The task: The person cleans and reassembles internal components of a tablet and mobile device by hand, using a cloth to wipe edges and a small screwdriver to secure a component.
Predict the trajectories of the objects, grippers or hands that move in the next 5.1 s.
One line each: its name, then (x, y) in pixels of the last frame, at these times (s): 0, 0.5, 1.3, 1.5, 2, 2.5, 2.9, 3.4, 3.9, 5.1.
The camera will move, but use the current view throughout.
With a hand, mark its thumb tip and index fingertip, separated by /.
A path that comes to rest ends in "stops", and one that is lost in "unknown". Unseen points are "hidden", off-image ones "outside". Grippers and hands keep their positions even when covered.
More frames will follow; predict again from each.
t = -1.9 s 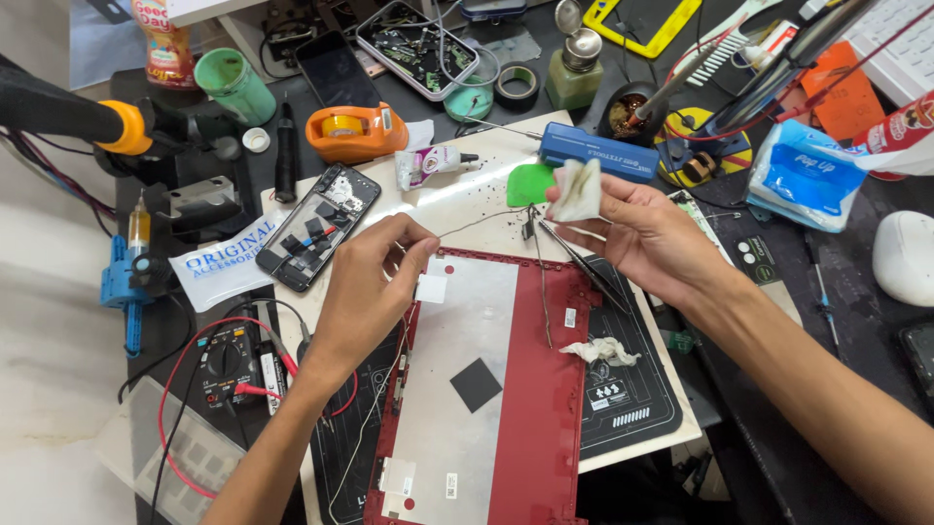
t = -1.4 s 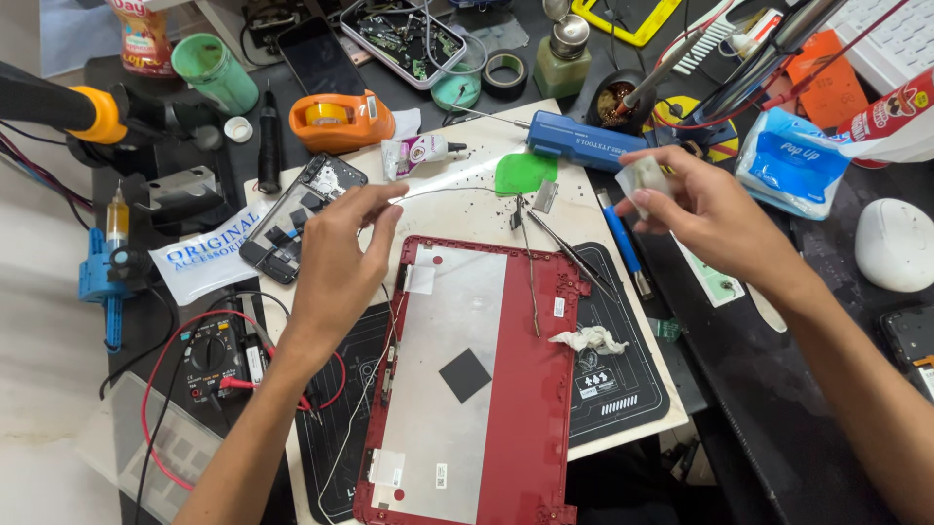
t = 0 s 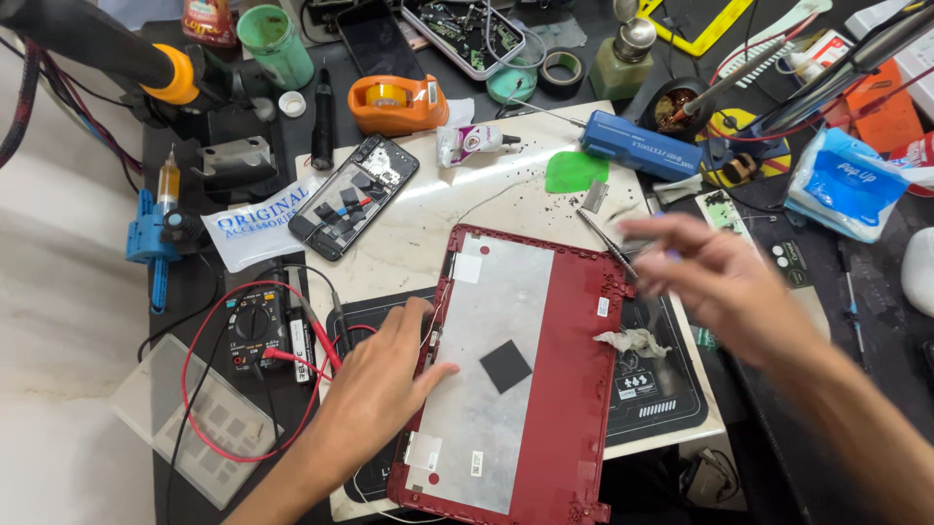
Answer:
red laptop lid with attached cables: (511, 376) (511, 376) (511, 376) (508, 382) (512, 350) (919, 486) outside outside outside outside
crumpled white tissue: (633, 343) (624, 336) (640, 362) (632, 365) (687, 277) stops
left hand: (453, 366)/(418, 310) (436, 384)/(423, 314) (413, 359)/(418, 320) (436, 368)/(420, 328) (424, 330)/(429, 287) (861, 372)/(852, 345) outside outside outside outside
right hand: (648, 266)/(621, 233) (633, 351)/(634, 319) (642, 360)/(633, 367) (637, 361)/(624, 367) (768, 279)/(775, 231) outside outside outside outside outside

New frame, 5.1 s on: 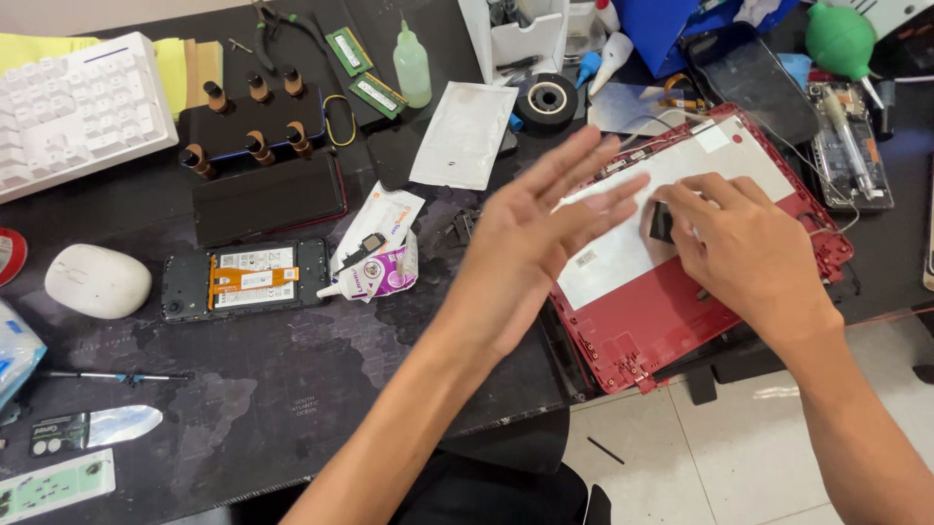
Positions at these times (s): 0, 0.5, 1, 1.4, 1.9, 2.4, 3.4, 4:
left hand: (596, 195)/(593, 130) (554, 298)/(565, 251) (369, 429)/(369, 372) (195, 495)/outside outside outside outside outside
right hand: (679, 220)/(667, 194) (669, 185)/(701, 178) (459, 166)/(482, 154) (121, 381)/(65, 340) (91, 372)/(17, 346) (79, 372)/outside (20, 460)/(1, 444) (159, 332)/(142, 275)

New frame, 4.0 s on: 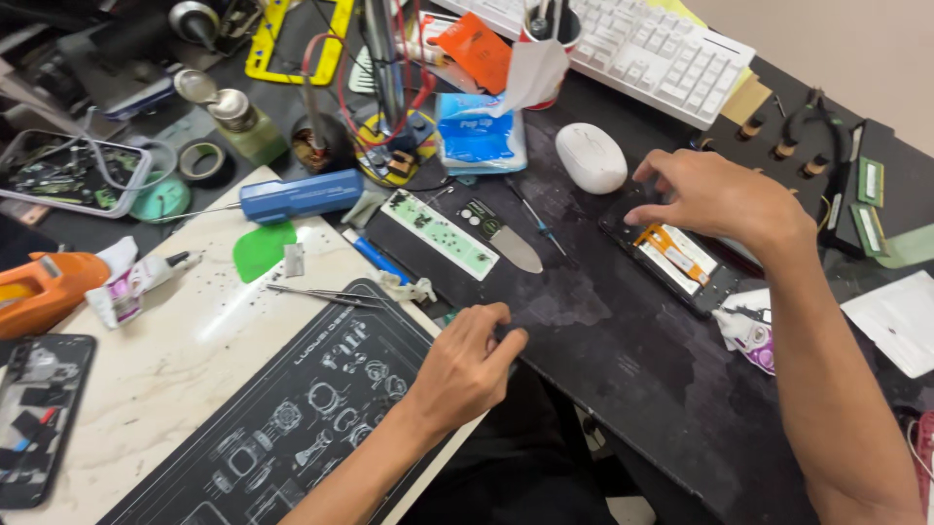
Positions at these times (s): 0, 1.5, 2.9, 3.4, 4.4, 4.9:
opened phone with orange flex cable: (671, 255) (656, 254) (648, 245) stops
black phone with red edge: (724, 218) (724, 218) (724, 218) (724, 218) (720, 208) (710, 200)
left hand: (497, 345)/(516, 332) (494, 347)/(508, 337) (498, 356)/(506, 347) (508, 335)/(513, 330) (551, 295)/(567, 294) (565, 325)/(571, 324)
right hand: (627, 222)/(643, 179) (611, 258)/(641, 192) (602, 246)/(638, 188) (664, 216)/(681, 176) (708, 223)/(727, 158) (695, 228)/(721, 162)

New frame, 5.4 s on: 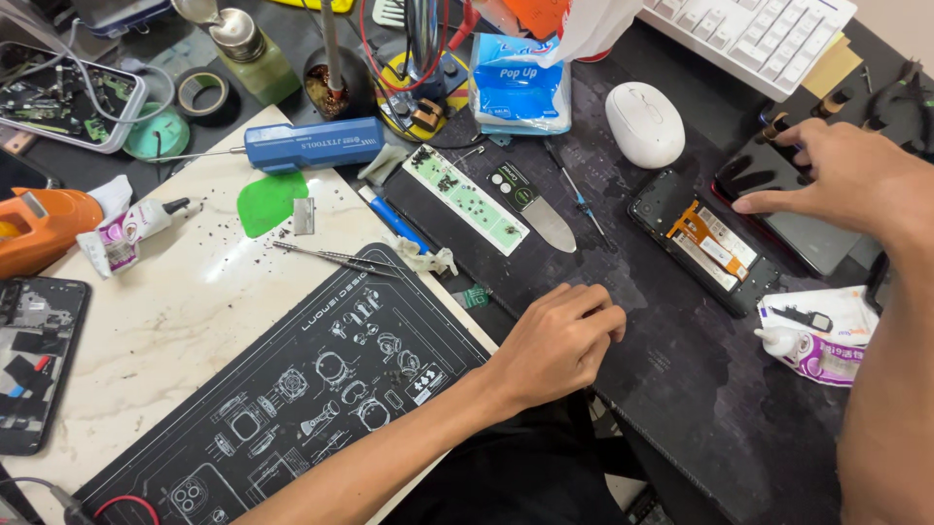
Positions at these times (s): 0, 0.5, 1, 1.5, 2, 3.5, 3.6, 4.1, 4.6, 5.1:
opened phone with orange flex cable: (703, 242) (703, 242) (700, 241) (704, 228) (572, 257) (302, 392) (301, 394) (299, 399) (269, 398) (255, 398)
black phone with red edge: (781, 201) hidden hidden hidden hidden (696, 283) stops
small black and blue screwdriver: (574, 190) (574, 190) (574, 190) (574, 190) hidden hidden hidden hidden (549, 155) (571, 165)
left hand: (604, 334)/(609, 336) (601, 329)/(607, 333) (595, 332)/(603, 335) (594, 328)/(603, 332) (569, 292)/(555, 240) (296, 385)/(309, 366) (294, 386)/(307, 367) (290, 395)/(271, 345) (248, 396)/(246, 361) (316, 411)/(236, 351)
right hand: (741, 219)/(797, 138) (676, 272)/(731, 211) (676, 267)/(718, 204) (694, 257)/(739, 166) (556, 272)/(597, 226) (506, 186)/(499, 171) (511, 179)/(508, 162) (531, 174)/(552, 149) (553, 187)/(555, 158) (568, 179)/(577, 160)

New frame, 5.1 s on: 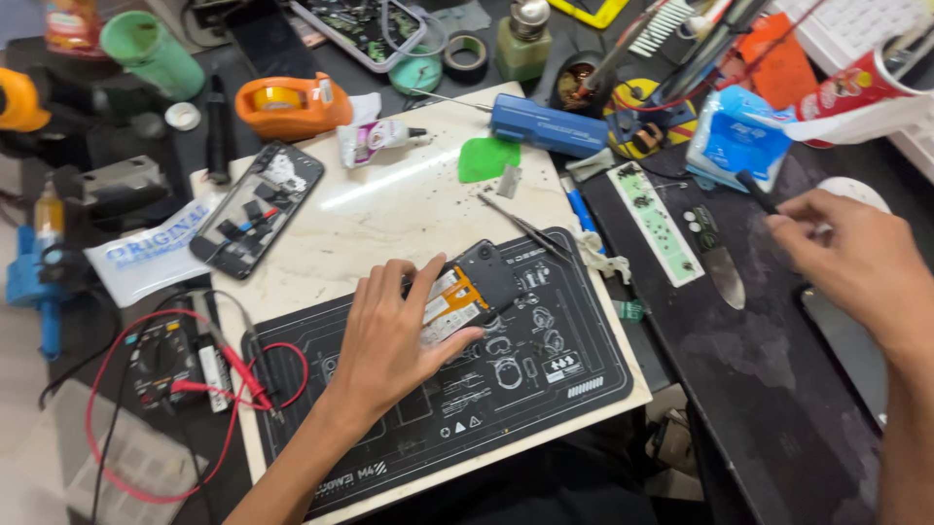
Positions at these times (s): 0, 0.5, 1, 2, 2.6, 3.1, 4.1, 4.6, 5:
small black and blue screwdriver: (773, 216) (770, 230) (731, 225) (795, 194) (783, 197) (773, 196) (777, 200) (778, 200) (768, 206)
left hand: (479, 335)/(437, 257) (469, 337)/(457, 261) (575, 347)/(578, 291) (700, 285)/(687, 314) (699, 296)/(704, 253) (688, 280)/(687, 286) (692, 291)/(672, 289) (694, 285)/(691, 288) (676, 283)/(689, 284)
right hand: (775, 227)/(788, 213) (756, 223)/(770, 201) (752, 203)/(750, 165) (831, 182)/(831, 146) (830, 167)/(821, 162) (830, 165)/(825, 152) (841, 162)/(833, 151) (856, 155)/(834, 164) (847, 156)/(818, 169)

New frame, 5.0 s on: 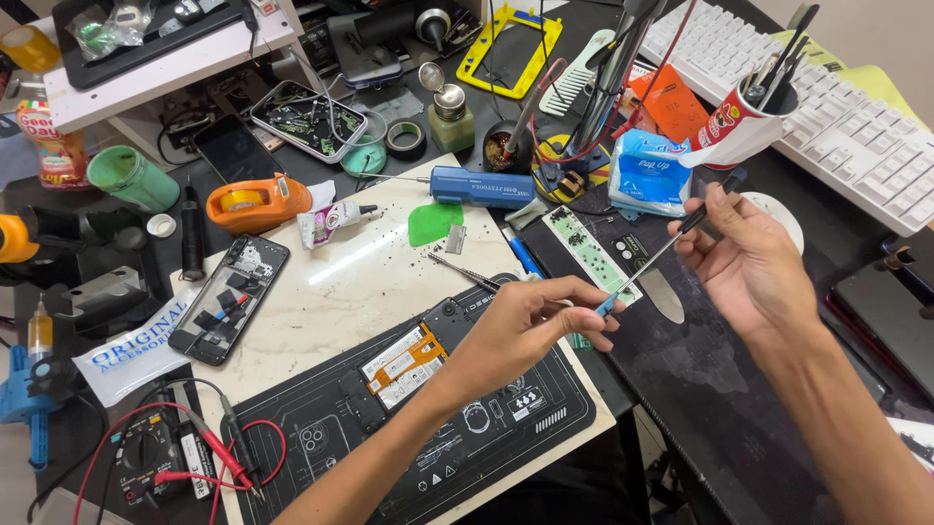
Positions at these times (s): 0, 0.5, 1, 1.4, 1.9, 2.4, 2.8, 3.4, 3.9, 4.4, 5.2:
small black and blue screwdriver: (676, 236) (671, 238) (672, 241) (670, 242) (696, 225) (683, 232) (679, 230) (619, 287) (917, 95) (894, 52) hidden
left hand: (594, 313)/(610, 313) (587, 309)/(603, 314) (591, 312)/(607, 316) (587, 313)/(604, 317) (581, 298)/(576, 302) (536, 280)/(541, 280) (553, 277)/(552, 286) (533, 300)/(564, 278) (660, 256)/(641, 229) (800, 118)/(803, 112) (791, 67)/(786, 48)
right hand: (723, 189)/(706, 201) (713, 199)/(696, 207) (713, 199)/(705, 212) (714, 204)/(704, 201) (755, 194)/(755, 183) (725, 215)/(737, 206) (726, 212)/(736, 200) (605, 308)/(605, 265) outside/(931, 84) (885, 58)/(889, 51) (837, 75)/(898, 37)

